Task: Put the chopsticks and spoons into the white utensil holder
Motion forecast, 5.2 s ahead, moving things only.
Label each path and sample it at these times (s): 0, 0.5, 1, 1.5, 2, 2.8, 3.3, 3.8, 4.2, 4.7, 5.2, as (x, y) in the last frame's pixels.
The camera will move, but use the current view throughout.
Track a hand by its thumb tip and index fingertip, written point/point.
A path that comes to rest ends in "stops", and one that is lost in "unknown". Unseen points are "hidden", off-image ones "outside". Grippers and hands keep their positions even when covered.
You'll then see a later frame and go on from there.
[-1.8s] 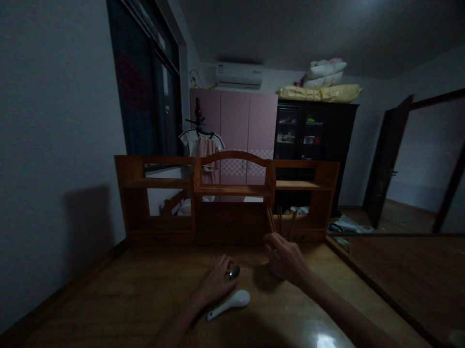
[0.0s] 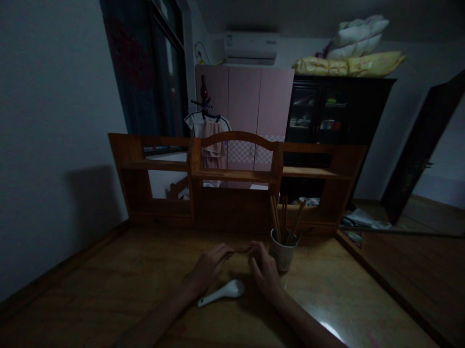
left hand: (229, 256)/(236, 256) (230, 255)/(231, 257) (228, 254)/(230, 256) (229, 254)/(232, 254) (224, 250)/(231, 247) (227, 250)/(231, 248) (229, 254)/(233, 253) stops
right hand: (253, 258)/(250, 246) (253, 260)/(250, 246) (249, 260)/(246, 249) (247, 262)/(245, 249) (248, 259)/(246, 248) (247, 259)/(246, 248) (248, 257)/(248, 257) (257, 254)/(250, 248) (254, 253)/(249, 247) (250, 256)/(248, 246) (257, 250)/(252, 252)

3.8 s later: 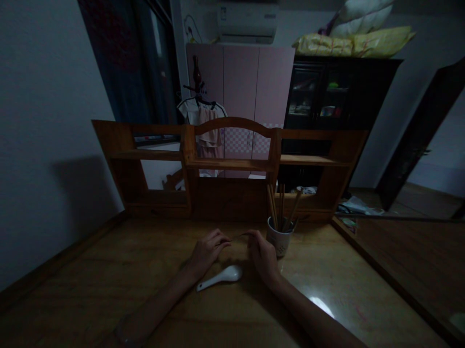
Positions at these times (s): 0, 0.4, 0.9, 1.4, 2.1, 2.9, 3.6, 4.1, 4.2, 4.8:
long metal spoon: (233, 238) (231, 237) (232, 237) (233, 237) (235, 239) (233, 237) (284, 205) hidden hidden hidden
left hand: (229, 243)/(231, 244) (226, 242)/(230, 239) (225, 242)/(230, 239) (226, 244)/(230, 242) (223, 246)/(238, 239) (224, 239)/(228, 231) (219, 235)/(219, 245) (217, 237)/(221, 246) stops
right hand: (254, 241)/(247, 235) (250, 241)/(246, 235) (247, 243)/(245, 234) (253, 237)/(249, 239) (253, 237)/(249, 240) (250, 239)/(248, 246) (287, 186)/(285, 195) (267, 202)/(269, 207) (265, 202)/(269, 208) (259, 195)/(268, 203)

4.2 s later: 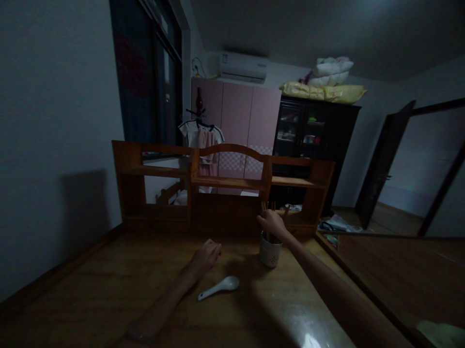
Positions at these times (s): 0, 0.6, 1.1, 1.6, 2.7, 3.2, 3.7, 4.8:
white ceramic soup spoon: (222, 286) (222, 286) (222, 286) (222, 286) (227, 287) (233, 284) (277, 206) (274, 232)
right hand: (259, 216)/(262, 222) (255, 210)/(262, 217) (257, 216)/(261, 213) (259, 222)/(254, 219) (237, 289)/(233, 275) (244, 298)/(233, 285) (282, 210)/(280, 209) (276, 230)/(276, 226)

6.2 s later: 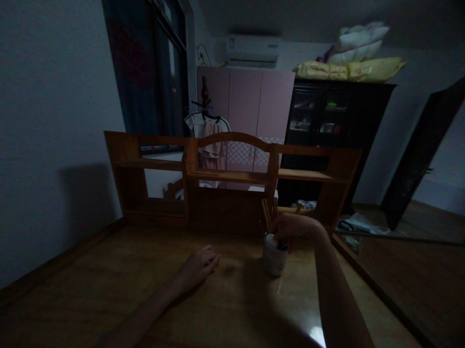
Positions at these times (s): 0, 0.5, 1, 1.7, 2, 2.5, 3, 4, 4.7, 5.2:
right hand: (275, 241)/(272, 238) (277, 239)/(277, 242) (273, 239)/(276, 241) (290, 196)/(289, 201) (313, 195)/(310, 193) (318, 206)/(320, 209) (316, 206)/(317, 208) stops

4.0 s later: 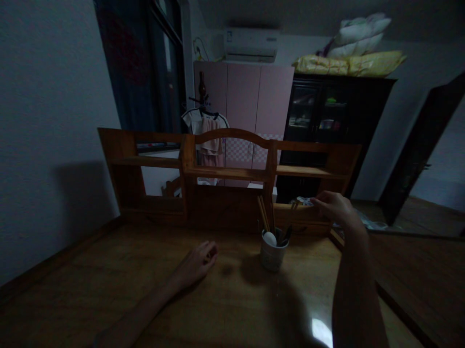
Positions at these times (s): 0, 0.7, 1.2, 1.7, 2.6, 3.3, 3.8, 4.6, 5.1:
right hand: (313, 200)/(316, 205) (312, 200)/(315, 206) (312, 200)/(315, 205) (311, 200)/(314, 206) (311, 200)/(314, 206) (368, 167)/(354, 167) (304, 232)/(308, 224) (263, 256)/(275, 233) (263, 257)/(272, 235)

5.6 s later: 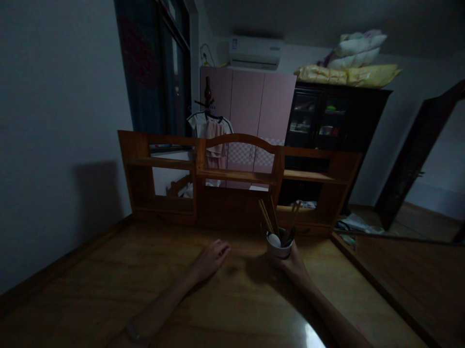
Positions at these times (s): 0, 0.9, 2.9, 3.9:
white ceramic soup spoon: (275, 242) (240, 260) hidden hidden
white utensil holder: (279, 250) (249, 263) (248, 274) (248, 275)
bunch of wooden chopsticks and utensils: (274, 218) (235, 234) (225, 238) (204, 241)
left hand: (231, 249)/(231, 254) (233, 252)/(239, 249) (227, 244)/(231, 245) (205, 227)/(202, 231)
right hand: (274, 254)/(282, 234) (242, 273)/(250, 242) (255, 251)/(232, 267) (253, 252)/(232, 266)

